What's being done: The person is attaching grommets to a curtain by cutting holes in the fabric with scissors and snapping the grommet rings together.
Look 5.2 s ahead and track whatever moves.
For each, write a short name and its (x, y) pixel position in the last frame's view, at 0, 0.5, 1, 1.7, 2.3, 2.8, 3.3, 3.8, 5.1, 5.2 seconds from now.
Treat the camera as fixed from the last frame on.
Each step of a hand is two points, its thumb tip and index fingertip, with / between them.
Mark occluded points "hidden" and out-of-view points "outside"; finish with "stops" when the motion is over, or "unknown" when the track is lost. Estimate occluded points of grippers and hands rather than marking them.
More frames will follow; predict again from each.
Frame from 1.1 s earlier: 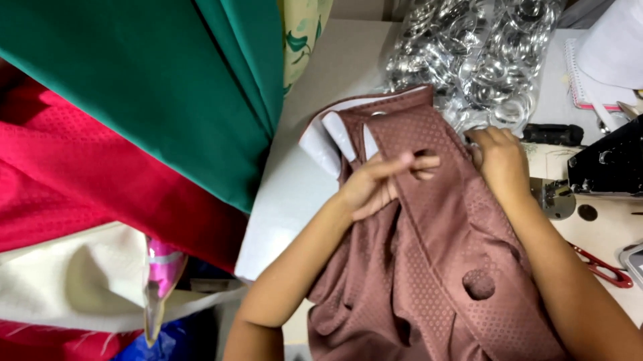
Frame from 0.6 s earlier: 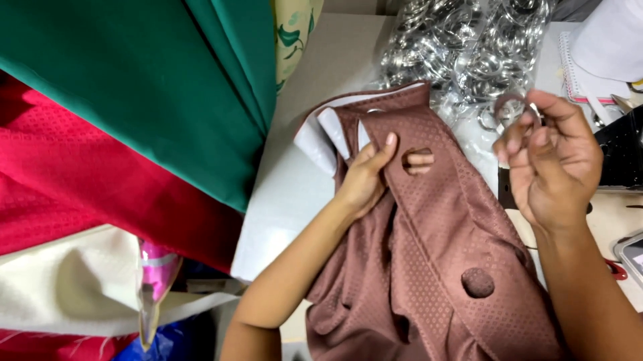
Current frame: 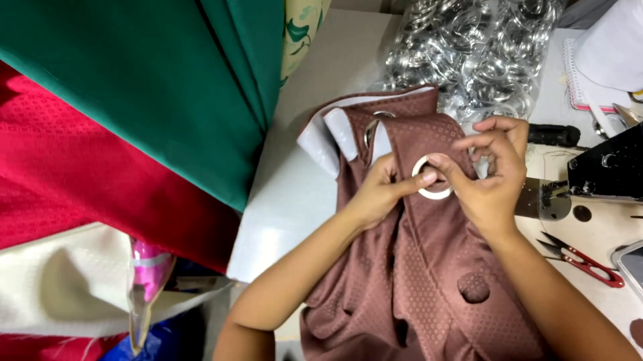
brown patterned curtain: (422, 233) (429, 238) (429, 236) (427, 242) (426, 243) (427, 244) (436, 240) (440, 253) stops
silver grommet ring: (433, 178) (445, 190) (451, 187) (446, 207) (457, 194) (456, 210) (471, 189) hidden (430, 120) (430, 120)
silver grommet ring: hidden hidden hidden hidden hidden hidden hidden hidden (552, 150) (503, 200)
left hand: (432, 176)/(436, 164) (448, 190)/(457, 180) (440, 187)/(438, 179) (430, 206)/(414, 215) (444, 198)/(441, 189) (434, 204)/(415, 213) (458, 204)/(438, 199) (427, 240)/(440, 248) (456, 200)/(472, 233) (455, 203)/(468, 221)
right hand: (433, 153)/(460, 138) (454, 193)/(453, 187) (457, 190)/(467, 187) (448, 195)/(454, 193) (450, 208)/(470, 185) (453, 215)/(466, 201) (502, 215)/(506, 220) (455, 107)/(453, 114) (570, 173)/(556, 177) (525, 234)/(508, 220)

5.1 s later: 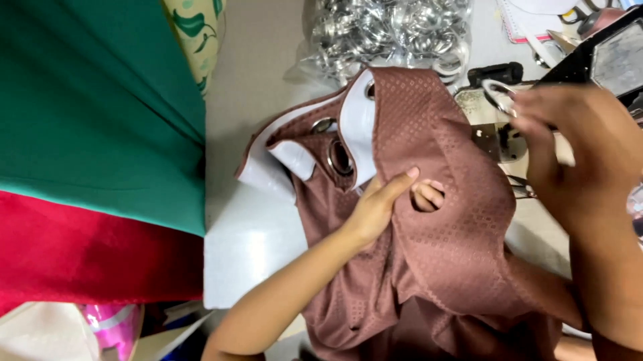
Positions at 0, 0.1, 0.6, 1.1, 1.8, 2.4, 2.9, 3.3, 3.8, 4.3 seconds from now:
brown patterned curtain: (412, 221) (413, 222) (410, 223) (416, 225) (417, 215) (411, 222) (409, 222) (415, 222) (421, 219) (395, 239)
silver grommet ring: (500, 97) (463, 160) (418, 188) (438, 185) (424, 169) (417, 190) (411, 185) (432, 150) (401, 115) (294, 82)
left hand: (418, 169)/(441, 197) (419, 171)/(435, 185) (412, 150)/(411, 163) (436, 189)/(436, 177) (420, 163)/(407, 166) (420, 170)/(419, 175) (405, 160)/(399, 141) (435, 181)/(419, 169) (405, 209)/(389, 212) (298, 175)/(300, 146)
right hand: (522, 117)/(510, 124) (491, 190)/(473, 180) (430, 208)/(422, 200) (442, 182)/(455, 175) (425, 184)/(438, 177) (419, 188)/(420, 178) (413, 174)/(414, 171) (433, 154)/(442, 152) (428, 119)/(434, 124) (338, 128)/(324, 106)

